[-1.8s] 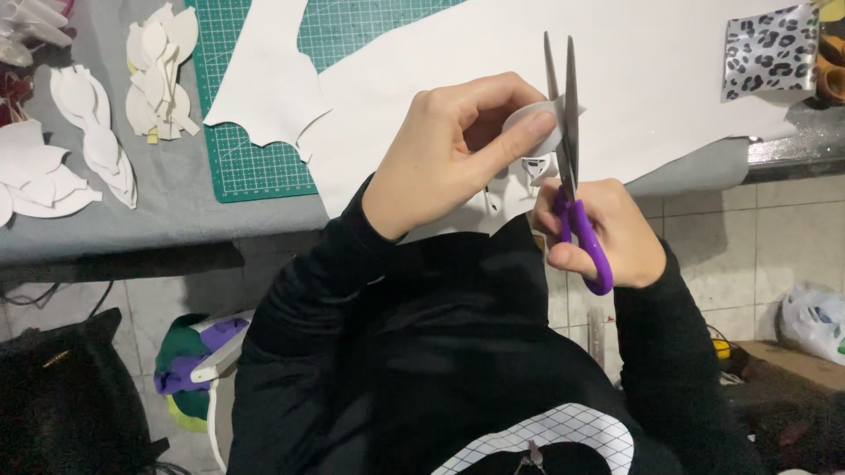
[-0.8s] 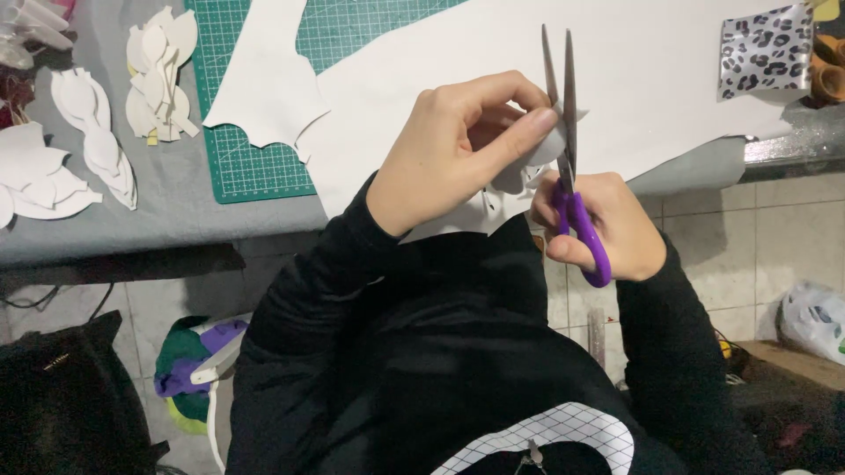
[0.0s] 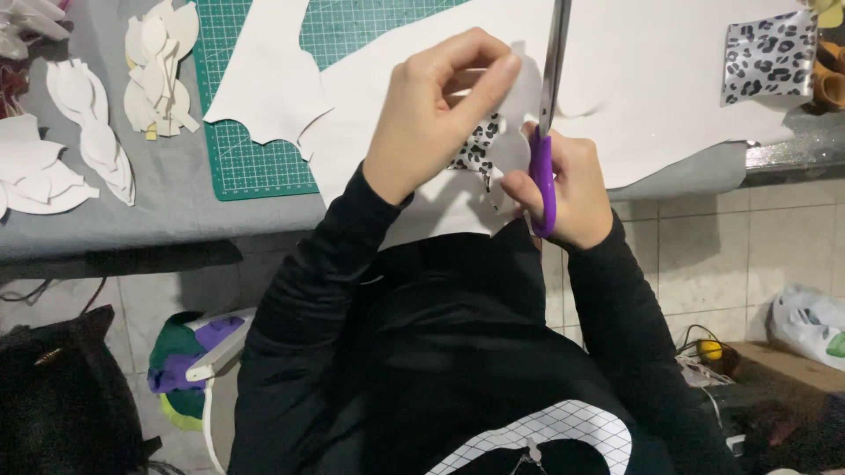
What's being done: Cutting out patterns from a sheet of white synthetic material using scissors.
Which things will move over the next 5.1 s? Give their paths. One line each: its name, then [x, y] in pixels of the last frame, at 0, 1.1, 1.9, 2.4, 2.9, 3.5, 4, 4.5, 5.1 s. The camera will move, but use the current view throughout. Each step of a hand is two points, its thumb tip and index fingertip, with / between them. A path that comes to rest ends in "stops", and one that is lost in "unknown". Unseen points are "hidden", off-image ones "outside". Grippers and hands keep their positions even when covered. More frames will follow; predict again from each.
purple-handled scissors: [544, 129] [643, 175] [625, 186] [644, 156] [613, 115] [557, 241] [538, 199] stops
small white-backed cutout piece: [518, 112] [63, 102] hidden hidden hidden hidden hidden hidden hidden
leopard-print scrap with white backing: [478, 145] [478, 145] [486, 115] [501, 98] [495, 103] [491, 96] [505, 100] [504, 102] [495, 123]
left hand: [513, 74]/[512, 81] [104, 91]/[72, 70] [461, 171]/[458, 168] [485, 93]/[483, 71] [510, 145]/[468, 134] [511, 138]/[501, 92] [524, 154]/[500, 117] [525, 157]/[509, 102] [527, 161]/[509, 89]
right hand: [506, 176]/[518, 170] [611, 209]/[602, 206] [575, 208]/[582, 214] [565, 178]/[597, 178] [536, 150]/[576, 151] [546, 308]/[556, 278] [529, 269]/[533, 242] [523, 266]/[529, 242] [517, 265]/[501, 242]

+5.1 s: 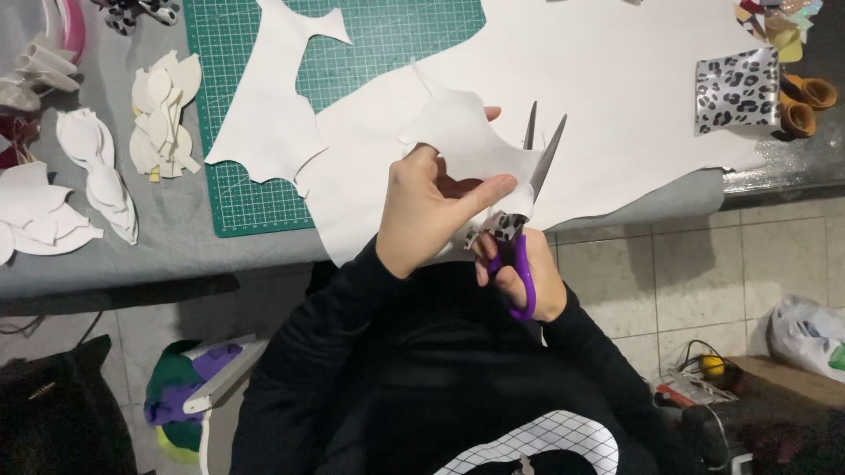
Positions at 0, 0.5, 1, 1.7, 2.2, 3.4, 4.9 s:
purple-handled scissors: [523, 215] [522, 216] [523, 223] [528, 224] [529, 216] [538, 220] [552, 225]
leopard-print scrap with white backing: [478, 149] [475, 149] [475, 144] [482, 141] [498, 141] [512, 142] [538, 148]
left hand: [510, 182]/[491, 117] [505, 183]/[488, 116] [503, 180]/[483, 126] [500, 183]/[481, 144] [508, 183]/[473, 107] [516, 186]/[499, 100] [520, 197]/[529, 87]
right hand: [505, 280]/[490, 258] [511, 280]/[490, 259] [507, 280]/[500, 267] [516, 281]/[514, 271] [521, 281]/[511, 259] [538, 285]/[528, 264] [549, 297]/[566, 268]

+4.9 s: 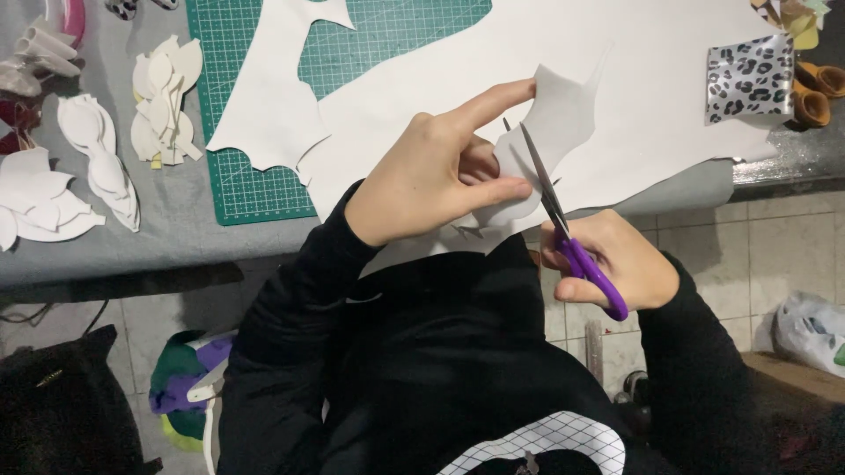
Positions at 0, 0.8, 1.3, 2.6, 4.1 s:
purple-handled scissors: [557, 222] [556, 222] [552, 224] [546, 220] [547, 204]
leopard-print scrap with white backing: [544, 142] [543, 152] [535, 155] [530, 163] [539, 177]
left hand: [525, 192]/[535, 79] [529, 199]/[545, 94] [530, 179]/[519, 94] [525, 175]/[512, 178] [542, 159]/[535, 155]
right hand: [554, 294]/[571, 266] [556, 296]/[572, 264] [540, 291]/[551, 266] [518, 276]/[524, 260] [521, 274]/[507, 245]

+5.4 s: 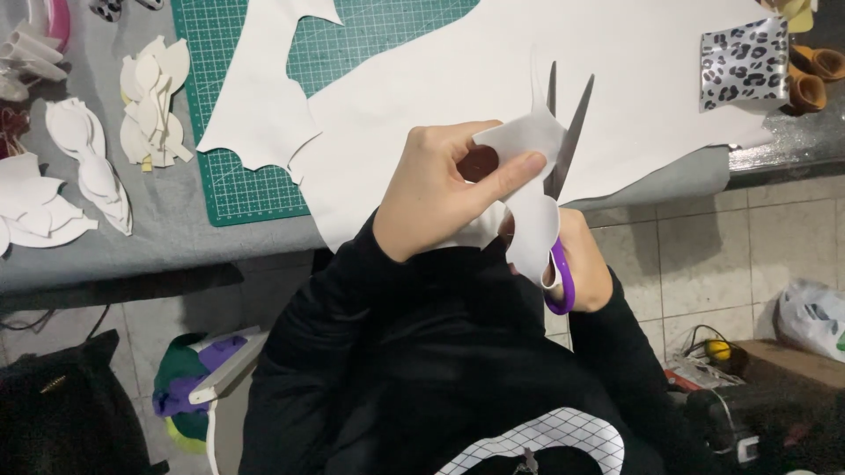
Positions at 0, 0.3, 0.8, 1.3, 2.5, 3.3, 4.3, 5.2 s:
leopard-print scrap with white backing: [531, 178] [528, 178] [530, 179] [527, 180] [518, 178] [520, 167] [518, 166] [528, 196]
left hand: [534, 162]/[528, 153] [535, 161]/[523, 158] [542, 165]/[526, 171] [535, 168]/[501, 179] [534, 158]/[527, 155] [535, 160]/[517, 169] [538, 159]/[505, 172] [541, 166]/[541, 167]
right hand: [514, 254]/[511, 240] [533, 271]/[530, 245] [531, 260]/[520, 224] [541, 269]/[541, 242] [542, 267]/[537, 243] [542, 280]/[546, 256] [543, 278]/[569, 253] [529, 263]/[504, 247]

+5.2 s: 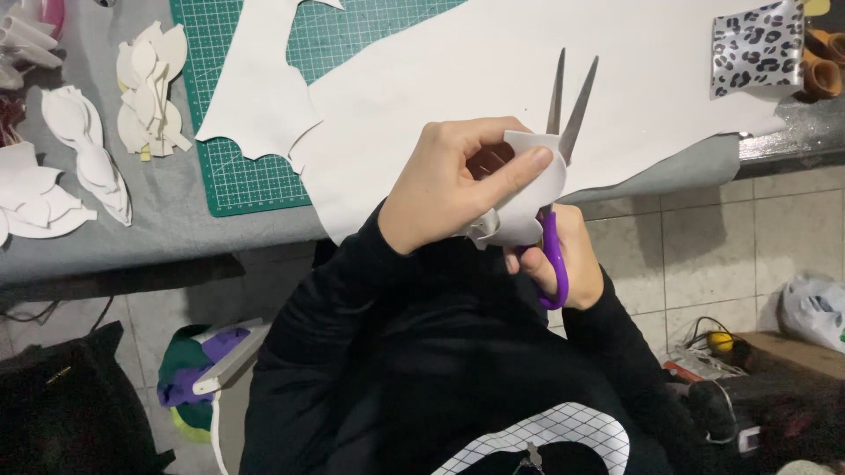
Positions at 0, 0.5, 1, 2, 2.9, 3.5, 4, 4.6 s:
purple-handled scissors: [553, 187] [555, 189] [567, 193] [549, 183] [497, 203] [518, 210] [524, 210] [525, 212]
leopard-print scrap with white backing: [531, 189] [526, 161] [510, 156] [485, 134] [465, 130] [486, 137] stops
left hand: [544, 157]/[544, 159] [540, 147]/[530, 149] [532, 147]/[522, 145] [521, 191]/[511, 190] [472, 152]/[476, 155] [484, 157]/[465, 175] [494, 167]/[466, 187] [494, 171]/[472, 182]
right hand: [531, 257]/[506, 240] [536, 249]/[527, 238] [557, 268]/[570, 242] [516, 244]/[540, 238] [457, 254]/[486, 243] [521, 289]/[534, 257] [523, 293]/[530, 251] [514, 286]/[535, 253]

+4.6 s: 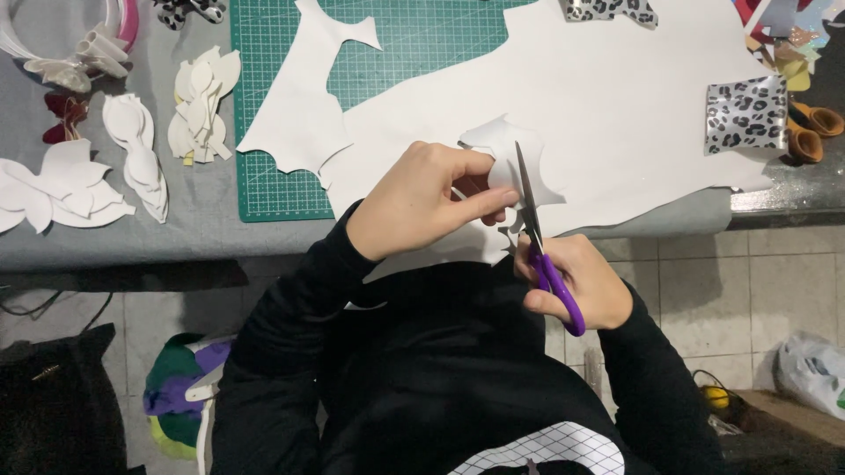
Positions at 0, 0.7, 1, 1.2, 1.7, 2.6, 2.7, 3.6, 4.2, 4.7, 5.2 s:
leopard-print scrap with white backing: [508, 164] [499, 166] [493, 166] [493, 167] [495, 169] [499, 158] [501, 158] [509, 159] [527, 160] [529, 156] [537, 167]
left hand: [512, 196]/[490, 205] [513, 195]/[490, 216] [509, 196]/[486, 220] [509, 199]/[488, 221] [508, 198]/[483, 219] [512, 196]/[499, 113] [513, 196]/[499, 111] [515, 200]/[508, 124] [517, 202]/[510, 108] [514, 201]/[515, 104] [515, 196]/[533, 112]
right hand: [523, 303]/[540, 277] [516, 304]/[505, 284] [513, 302]/[496, 281] [514, 303]/[494, 279] [514, 298]/[512, 288] [524, 296]/[515, 282] [524, 295]/[522, 286] [538, 300]/[534, 287] [543, 303]/[538, 281] [543, 302]/[553, 278] [540, 304]/[561, 279]

